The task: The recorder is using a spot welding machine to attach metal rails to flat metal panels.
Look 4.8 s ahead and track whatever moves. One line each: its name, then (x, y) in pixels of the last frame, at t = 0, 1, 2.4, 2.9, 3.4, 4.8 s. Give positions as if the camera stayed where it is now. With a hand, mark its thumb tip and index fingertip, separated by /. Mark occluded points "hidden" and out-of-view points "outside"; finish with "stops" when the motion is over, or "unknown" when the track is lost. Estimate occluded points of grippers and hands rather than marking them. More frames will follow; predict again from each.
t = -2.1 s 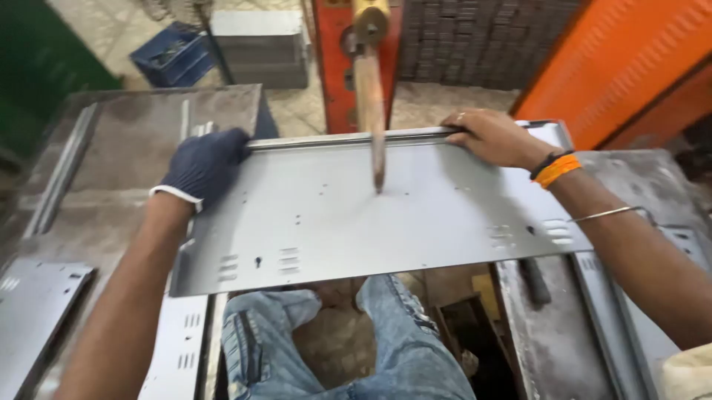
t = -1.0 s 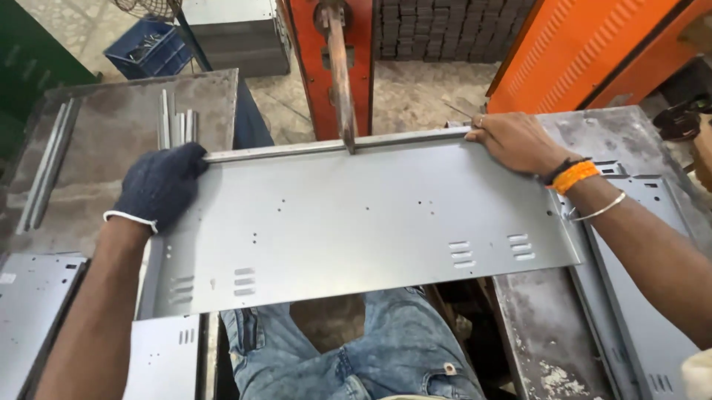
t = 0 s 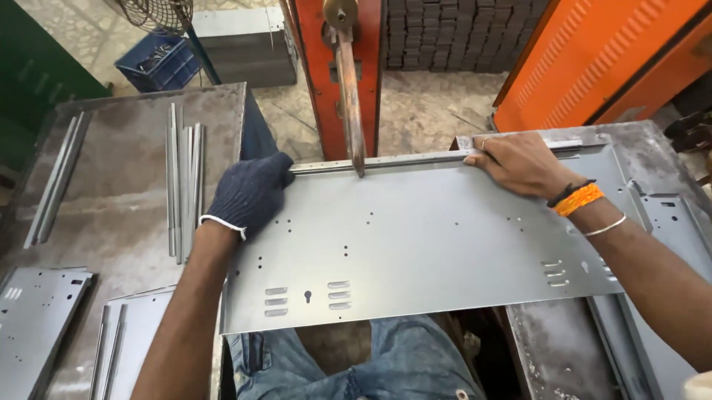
louvered metal panel: (421, 239) (483, 232) (345, 251) (293, 269) (289, 270) (216, 325)
flat metal spacer bar: (406, 159) (460, 155) (350, 166) (301, 172) (296, 180) (237, 225)
thin metal rail: (412, 164) (471, 161) (350, 172) (300, 179) (296, 186) (243, 230)
left hand: (282, 174)/(284, 172) (329, 152)/(332, 152) (344, 173)/(335, 172) (287, 182)/(279, 183) (277, 192)/(275, 191) (248, 237)/(211, 244)
right hand: (468, 159)/(488, 158) (514, 155)/(549, 160) (391, 170)/(397, 147) (405, 164)/(410, 155) (411, 165)/(414, 168) (408, 188)/(395, 177)

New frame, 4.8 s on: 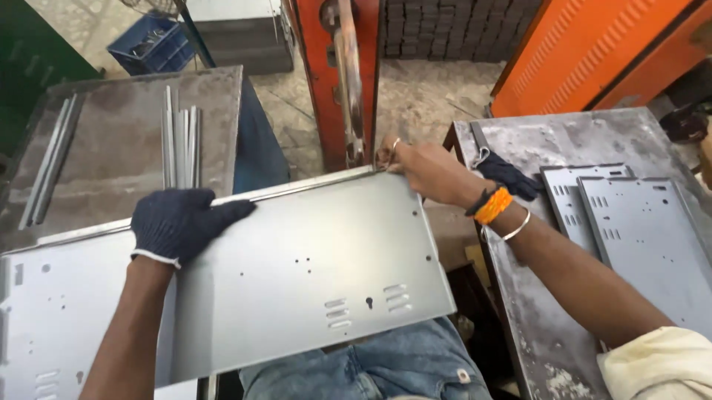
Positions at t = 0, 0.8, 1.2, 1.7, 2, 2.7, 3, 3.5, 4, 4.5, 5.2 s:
louvered metal panel: (222, 287) (335, 358) (337, 365) (170, 394) outside (137, 324) stops
louvered metal panel: (654, 258) (654, 258) (654, 258) (654, 258) (654, 258) (654, 258) (654, 258) outside outside (478, 247) (356, 150)
flat metal spacer bar: (239, 198) (370, 286) (372, 281) (362, 254) (297, 260) (540, 282) (619, 295) (583, 270) (701, 250) (537, 305) (533, 186)
left hand: (250, 210)/(213, 217) (359, 308)/(324, 298) (328, 308)/(317, 298) (105, 375)/(99, 391) (108, 379)/(87, 374) (514, 294)/(515, 285) (510, 291)/(514, 292) (500, 299)/(503, 302) (506, 272)/(513, 277) (485, 238)/(506, 231) (383, 234)/(384, 203)
right hand: (408, 163)/(395, 152) (416, 298)/(414, 278) (471, 265)/(447, 249) (425, 286)/(430, 285) (352, 282)/(356, 274) (546, 296)/(556, 296) (590, 299)/(627, 298) (574, 269)/(581, 255) (701, 254)/(701, 244) (486, 308)/(490, 305) (545, 190)/(560, 178)

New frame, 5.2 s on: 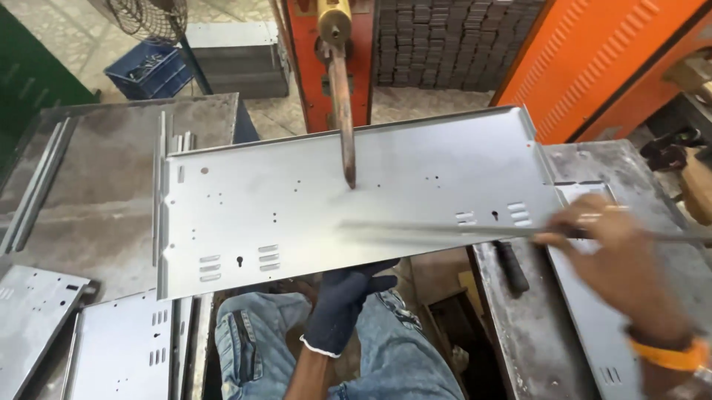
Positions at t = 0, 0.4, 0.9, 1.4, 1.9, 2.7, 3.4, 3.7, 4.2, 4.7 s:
louvered metal panel: (356, 200) (336, 196) (334, 195) (287, 166) (323, 193) (355, 222) (354, 211) (356, 209) (356, 209) (362, 219)
flat metal spacer bar: (528, 233) (390, 160) (387, 127) (386, 128) (381, 131) (360, 143) (356, 139) (360, 138) (353, 139) (354, 141)
thin metal rail: hidden hidden hidden (156, 190) (158, 207) (222, 211) (345, 149) (349, 146) (345, 148) (359, 148)
left hand: (380, 277)/(381, 245) (340, 250)/(350, 238) (261, 243)/(263, 239) (182, 248)/(174, 255) (155, 270)/(155, 273) (23, 280)/(36, 261) (201, 158)/(201, 154) (185, 156)/(200, 139) (206, 158)/(209, 147) (219, 166)/(222, 163)
right hand: (540, 238)/(554, 227) (397, 163)/(404, 160) (385, 126)/(395, 128) (393, 131)/(404, 136) (388, 133)/(397, 133) (373, 136)/(387, 138) (376, 144)/(376, 134) (375, 143)/(375, 134) (367, 143)/(367, 135) (446, 136)/(445, 124)

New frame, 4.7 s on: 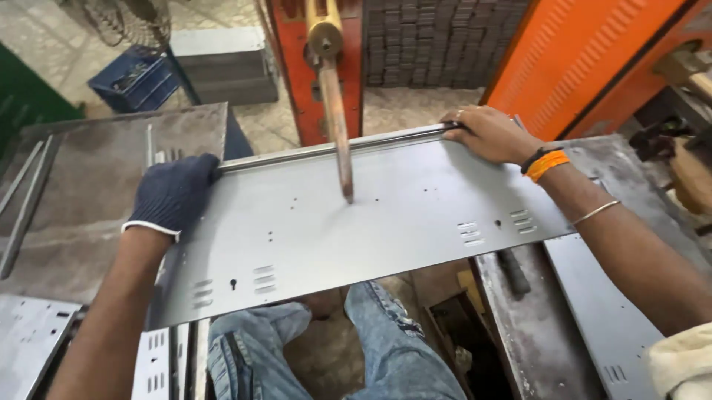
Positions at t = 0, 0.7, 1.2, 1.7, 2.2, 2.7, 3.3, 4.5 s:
louvered metal panel: (362, 222) (367, 256) (375, 270) (374, 272) (375, 272) (418, 266) (440, 268) (500, 264)
flat metal spacer bar: (350, 142) (351, 173) (358, 185) (358, 189) (361, 189) (409, 185) (425, 190) (486, 188)
thin metal rail: (356, 149) (362, 178) (369, 191) (369, 194) (366, 194) (413, 192) (430, 196) (492, 195)
left hand: (211, 172)/(213, 169) (199, 206)/(195, 205) (200, 222)/(199, 218) (204, 223)/(197, 221) (204, 224)/(199, 222) (273, 205)/(272, 202) (299, 208)/(294, 206) (335, 176)/(327, 177)
right hand: (445, 134)/(443, 121) (477, 163)/(485, 164) (487, 172)/(497, 174) (484, 175)/(496, 178) (486, 180)/(492, 177) (445, 187)/(448, 177) (463, 196)/(465, 192) (507, 188)/(518, 183)

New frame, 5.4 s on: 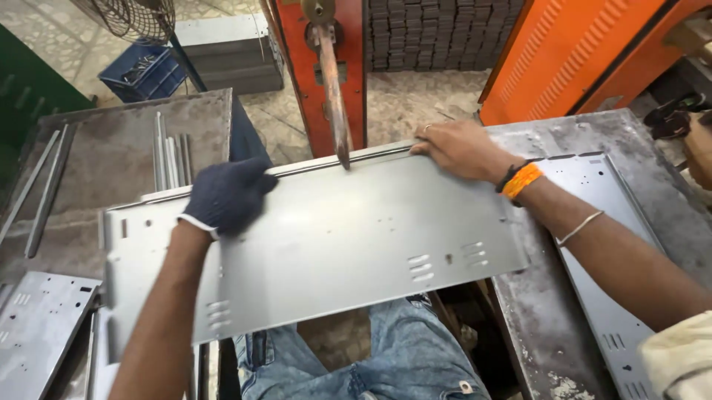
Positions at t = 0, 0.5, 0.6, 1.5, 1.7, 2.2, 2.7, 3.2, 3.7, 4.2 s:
louvered metal panel: (317, 244) (297, 248) (292, 246) (230, 272) (227, 270) (228, 277) (326, 397) (351, 389) (308, 391) outside
flat metal spacer bar: (306, 163) (299, 170) (295, 173) (242, 187) (238, 188) (244, 188) (370, 284) (369, 299) (432, 276) (331, 275)
thin metal rail: (311, 170) (302, 175) (298, 178) (250, 193) (248, 193) (253, 193) hidden hidden hidden hidden
left hand: (275, 181)/(268, 177) (278, 184)/(245, 196) (282, 186)/(246, 196) (245, 197)/(221, 211) (243, 197)/(217, 212) (247, 199)/(220, 213) (368, 295)/(346, 291) (376, 330)/(348, 312) (327, 314)/(320, 305) outside
right hand: (414, 148)/(424, 145) (392, 156)/(403, 153) (394, 160)/(413, 161) (387, 158)/(388, 151) (395, 157)/(399, 158) (387, 152)/(395, 155) (403, 312)/(393, 272) (408, 314)/(401, 287) (526, 268)/(525, 249) (371, 297)/(373, 295)

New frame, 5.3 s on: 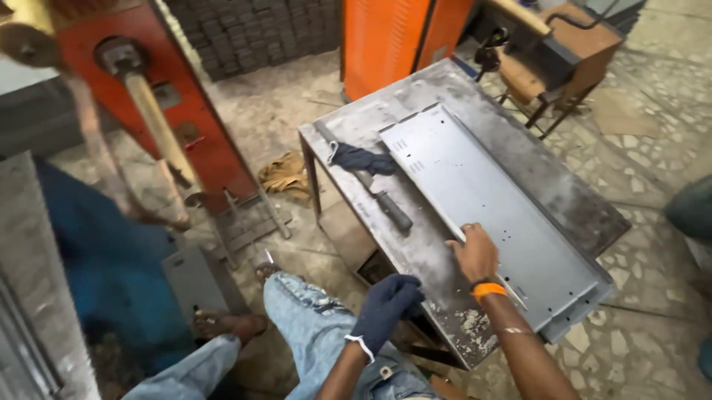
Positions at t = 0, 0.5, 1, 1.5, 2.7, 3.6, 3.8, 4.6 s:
louvered metal panel: (495, 217) (501, 192) (203, 340) (129, 229) (145, 225) (210, 207) (198, 211) (179, 224)
flat metal spacer bar: (467, 239) (501, 182) (369, 319) (221, 286) (211, 131) (215, 121) (199, 129) (152, 148)
thin metal rail: hidden hidden hidden hidden hidden outside (7, 336) (96, 232)
left hand: (411, 287)/(419, 285) (373, 252)/(387, 252) (301, 248)/(323, 236) (238, 271)/(233, 254) (171, 264)/(181, 246) (43, 388)/(42, 397) outside outside
right hand: (448, 237)/(465, 230) (509, 203)/(509, 183) (336, 333)/(353, 325) (243, 262)/(231, 241) (226, 146)/(245, 128) (233, 120)/(244, 122) (215, 130)/(222, 121) (182, 127)/(188, 126)

